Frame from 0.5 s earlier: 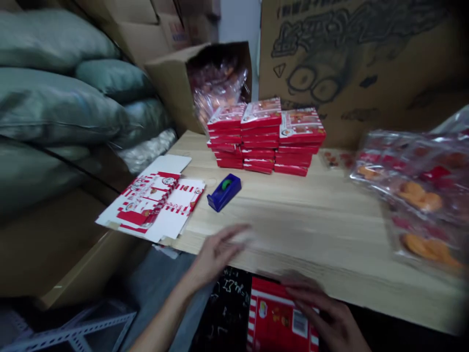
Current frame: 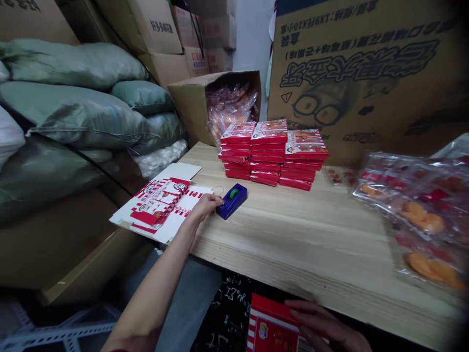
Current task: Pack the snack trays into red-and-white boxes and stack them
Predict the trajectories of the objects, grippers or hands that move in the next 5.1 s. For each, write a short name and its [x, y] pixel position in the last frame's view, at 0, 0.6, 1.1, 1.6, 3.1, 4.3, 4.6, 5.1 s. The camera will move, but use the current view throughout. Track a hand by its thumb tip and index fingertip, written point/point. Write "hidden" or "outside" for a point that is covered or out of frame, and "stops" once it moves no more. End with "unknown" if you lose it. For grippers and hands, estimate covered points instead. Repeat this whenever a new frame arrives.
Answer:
red-and-white snack box: [291, 322] [298, 305] [302, 258] [299, 263] [269, 232] [268, 232] [268, 232] [261, 244]
clear wrapped snack tray: [427, 259] [427, 259] [427, 259] [427, 259] [403, 272] outside [257, 289] [192, 248]
left hand: [226, 197]/[224, 201] [217, 212]/[216, 216] [310, 260]/[260, 211] [296, 262]/[263, 214] [287, 243]/[295, 237] [331, 316]/[339, 294] [233, 281]/[234, 272] [183, 262]/[180, 253]

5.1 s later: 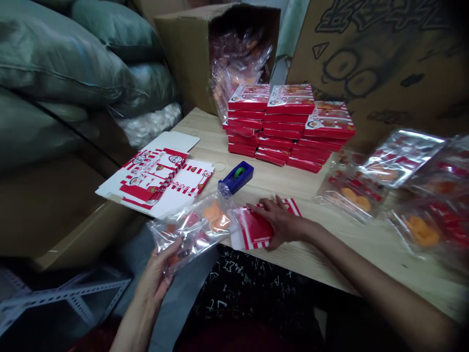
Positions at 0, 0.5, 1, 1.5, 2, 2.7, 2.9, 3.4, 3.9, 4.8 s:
red-and-white snack box: [264, 224] [277, 242] [281, 242] [280, 246] [276, 246] [274, 263] [275, 281] [287, 311] [279, 315] [288, 306]
clear wrapped snack tray: [194, 229] [201, 246] [203, 245] [220, 234] [227, 238] [247, 238] [261, 253] [289, 301] [281, 304] [290, 285]
left hand: [184, 242]/[180, 231] [192, 251]/[188, 236] [190, 233]/[193, 223] [209, 225]/[207, 216] [221, 230]/[218, 222] [248, 252]/[259, 237] [253, 271]/[268, 255] [276, 309]/[279, 289] [264, 292]/[265, 268] [270, 265]/[279, 271]
right hand: [270, 245]/[248, 208] [269, 260]/[259, 218] [273, 260]/[261, 218] [270, 265]/[257, 222] [263, 264]/[253, 221] [256, 278]/[270, 233] [254, 284]/[278, 245] [329, 305]/[306, 270] [303, 300]/[291, 285] [321, 294]/[305, 276]

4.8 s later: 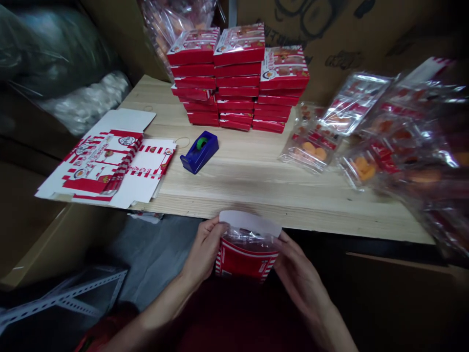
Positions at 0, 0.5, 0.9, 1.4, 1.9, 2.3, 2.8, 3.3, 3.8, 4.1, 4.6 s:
red-and-white snack box: [247, 254] [246, 270] [242, 265] [245, 267] [245, 263] [243, 267] [243, 265] [247, 266] [245, 267] [246, 264] [257, 269]
left hand: [232, 226]/[240, 228] [233, 245]/[244, 237] [232, 240]/[241, 233] [242, 241]/[251, 233] [242, 232]/[249, 227] [233, 246]/[248, 237] [231, 257]/[251, 247] [238, 263]/[254, 255] [239, 258]/[249, 249] [239, 253]/[244, 253] [241, 268]/[250, 270]
right hand: [274, 238]/[263, 227] [270, 242]/[263, 240] [262, 247]/[254, 237] [262, 241]/[257, 241] [258, 236]/[250, 227] [263, 249]/[248, 238] [262, 257]/[247, 241] [263, 261]/[249, 241] [263, 262]/[250, 244] [258, 257]/[251, 242] [262, 264]/[252, 239]

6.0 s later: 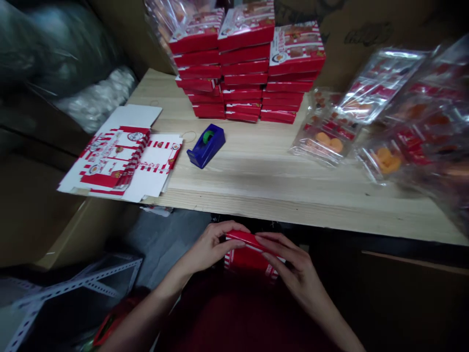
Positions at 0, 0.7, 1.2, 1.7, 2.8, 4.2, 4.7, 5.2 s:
red-and-white snack box: [251, 256] [257, 255] [282, 240] [298, 185] [280, 182] [304, 30] stops
red-and-white snack box: [114, 157] [114, 157] [114, 157] [114, 157] [114, 157] [159, 139] [277, 272] [270, 233]
left hand: [248, 243]/[253, 238] [199, 147]/[195, 155] [193, 148]/[191, 157] [199, 164]/[202, 164] [239, 185]/[239, 161] [150, 182]/[161, 179] [239, 214]/[242, 211] [240, 227]/[244, 232]
right hand: [266, 254]/[254, 241] [271, 245]/[264, 234] [315, 238]/[314, 218] [338, 205]/[351, 182] [320, 201]/[299, 176] [268, 167]/[264, 152] [271, 229]/[254, 225] [264, 246]/[254, 239]

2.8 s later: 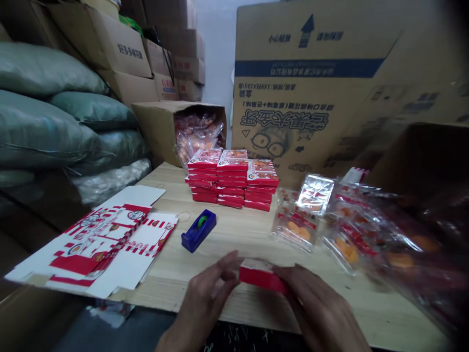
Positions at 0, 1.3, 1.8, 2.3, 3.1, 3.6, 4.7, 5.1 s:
red-and-white snack box: [262, 276] [265, 168] stops
red-and-white snack box: [99, 240] [165, 226] outside [263, 346] outside outside outside [249, 346]
left hand: [229, 277]/[230, 252] [149, 271]/[156, 266] [228, 316]/[232, 312] [229, 339]/[234, 348] [252, 343]/[250, 322] outside [245, 342]/[245, 317] [234, 320]/[230, 296]
right hand: [296, 298]/[274, 272] [253, 258]/[249, 242] [263, 341]/[245, 335] outside outside [266, 345]/[261, 328] [265, 337]/[261, 324] outside/[261, 320]

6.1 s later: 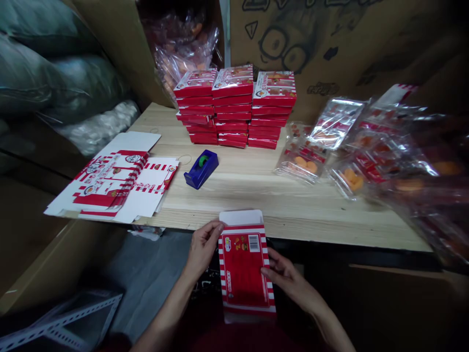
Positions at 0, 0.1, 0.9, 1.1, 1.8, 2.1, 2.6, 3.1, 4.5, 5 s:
red-and-white snack box: [245, 266] [247, 264] [252, 267] [252, 266] [248, 269] [250, 275] [250, 266] [252, 274] [256, 259] [252, 244]
left hand: [224, 225]/[229, 227] [225, 225]/[229, 229] [234, 224]/[235, 231] [231, 220]/[229, 218] [234, 234]/[242, 230] [240, 237]/[248, 233] [240, 226]/[245, 230] [237, 253]/[248, 231] unknown
right hand: [264, 262]/[258, 241] [270, 250]/[269, 226] [270, 226]/[272, 233] [271, 223]/[275, 220] [267, 234]/[268, 236] [266, 240]/[262, 236] [260, 226]/[252, 224] [268, 246]/[257, 232] [283, 234]/[277, 225] [278, 248]/[269, 238]

